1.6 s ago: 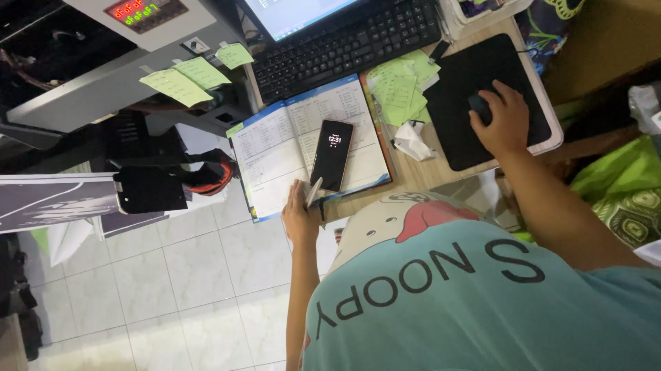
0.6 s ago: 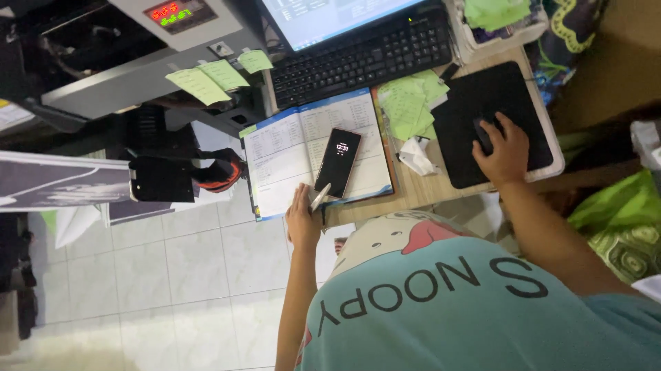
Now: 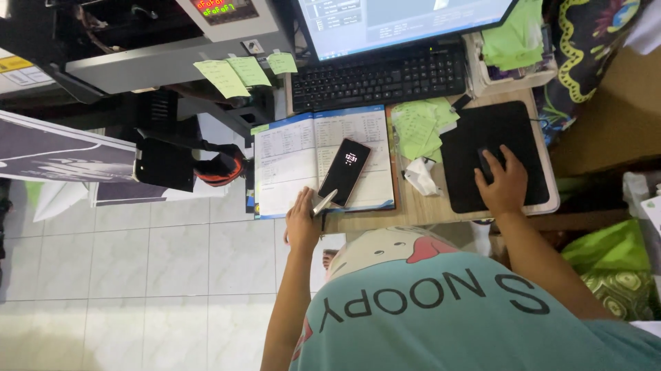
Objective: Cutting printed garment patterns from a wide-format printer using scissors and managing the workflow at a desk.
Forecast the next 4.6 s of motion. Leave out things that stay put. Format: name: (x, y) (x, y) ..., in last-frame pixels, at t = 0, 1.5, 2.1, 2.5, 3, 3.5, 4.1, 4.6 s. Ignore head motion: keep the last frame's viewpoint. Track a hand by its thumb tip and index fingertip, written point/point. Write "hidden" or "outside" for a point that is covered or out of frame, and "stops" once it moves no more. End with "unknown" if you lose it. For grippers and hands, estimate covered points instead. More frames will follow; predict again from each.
pink-handled scissors: (322, 204) (321, 204) (260, 215) (153, 276) (42, 276) (114, 138) (112, 157) (108, 163)
printed shirt panel with crest: (67, 165) (67, 165) (67, 165) (67, 165) (67, 165) (67, 165) (67, 165) (83, 177)
left hand: (318, 216)/(312, 190) (317, 217)/(311, 189) (262, 218)/(259, 194) (146, 259)/(142, 247) (53, 302)/(36, 292) (60, 225)/(65, 223) (122, 166)/(140, 163) (135, 167)/(143, 167)
right hand: (478, 166)/(486, 150) (476, 167)/(485, 150) (430, 165)/(436, 142) (178, 283)/(165, 275) (61, 284)/(66, 279) (119, 142)/(117, 130) (118, 163)/(120, 157) (110, 170)/(113, 162)

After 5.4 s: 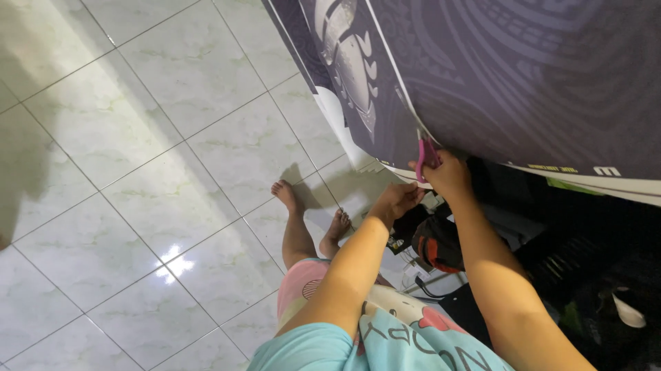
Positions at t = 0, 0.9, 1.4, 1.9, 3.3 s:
pink-handled scissors: (423, 146) (407, 103) (388, 62) (370, 25) outside
printed shirt panel with crest: (351, 72) (342, 51) (329, 43) (310, 30) outside
left hand: (417, 182)/(419, 187) (374, 196)/(349, 190) (332, 193)/(314, 187) (287, 187)/(274, 178) (194, 178)/(182, 180)
right hand: (416, 164)/(427, 163) (396, 123)/(414, 124) (378, 83)/(399, 86) (370, 47)/(377, 42) outside

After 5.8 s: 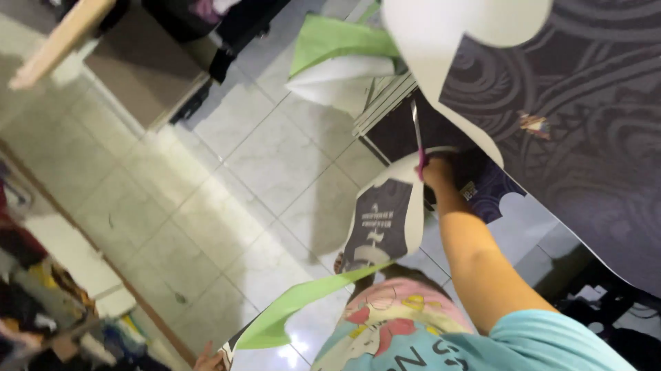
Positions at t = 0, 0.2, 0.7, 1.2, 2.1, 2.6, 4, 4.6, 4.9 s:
pink-handled scissors: (420, 150) (432, 182) (536, 318) (620, 324) (508, 295) (518, 279) (493, 290) (413, 271) (441, 310)
printed shirt panel with crest: (362, 258) (366, 256) (405, 225) (482, 199) (462, 198) (470, 183) (466, 187) (446, 195) (446, 195)
left hand: (222, 339)/(210, 328) (203, 300)/(198, 292) (292, 129)/(285, 114) (399, 63)/(399, 44) (361, 144)/(364, 140) (370, 146)/(371, 144) (359, 140)/(361, 135) (416, 259)/(420, 257) (445, 324)/(448, 322)
right hand: (417, 170)/(424, 172) (428, 184)/(432, 201) (505, 302)/(500, 309) (614, 304)/(608, 307) (497, 280)/(497, 284) (501, 265)/(502, 268) (479, 277)/(477, 278) (420, 278)/(417, 276) outside/(508, 363)

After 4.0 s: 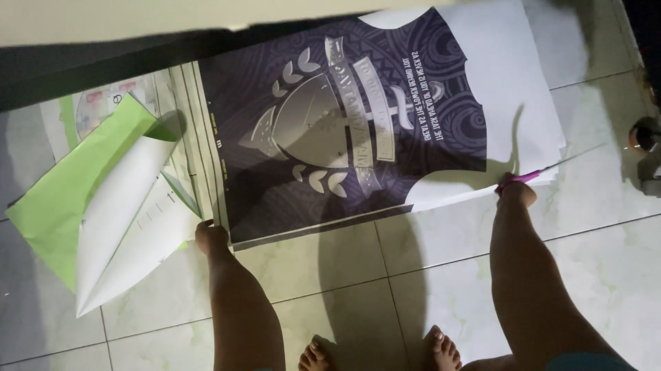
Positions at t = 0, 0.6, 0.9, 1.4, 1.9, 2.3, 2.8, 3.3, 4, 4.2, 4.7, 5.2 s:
pink-handled scissors: (539, 172) (449, 286) outside outside outside outside outside outside hidden outside outside outside
printed shirt panel with crest: (367, 122) (372, 148) stops
left hand: (215, 227)/(212, 220) (434, 288)/(434, 273) outside outside unknown
right hand: (506, 178)/(506, 183) (468, 284)/(460, 285) outside unknown

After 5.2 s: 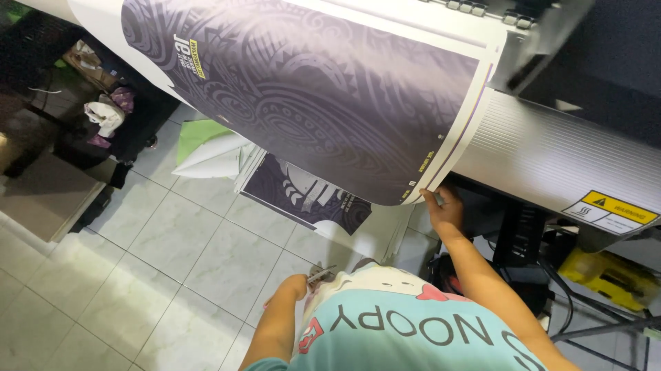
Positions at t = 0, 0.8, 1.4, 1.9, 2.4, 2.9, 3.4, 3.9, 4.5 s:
pink-handled scissors: (316, 276) (317, 276) (298, 328) (293, 346) (290, 337) (297, 325) (249, 258) (253, 254) (257, 251)
left hand: (302, 289)/(308, 284) (301, 290)/(307, 284) (293, 356)/(307, 359) outside/(319, 366) (296, 364)/(313, 361) (298, 336)/(303, 339) (239, 266)/(241, 266) (264, 279)/(265, 276) (246, 259)/(258, 256)

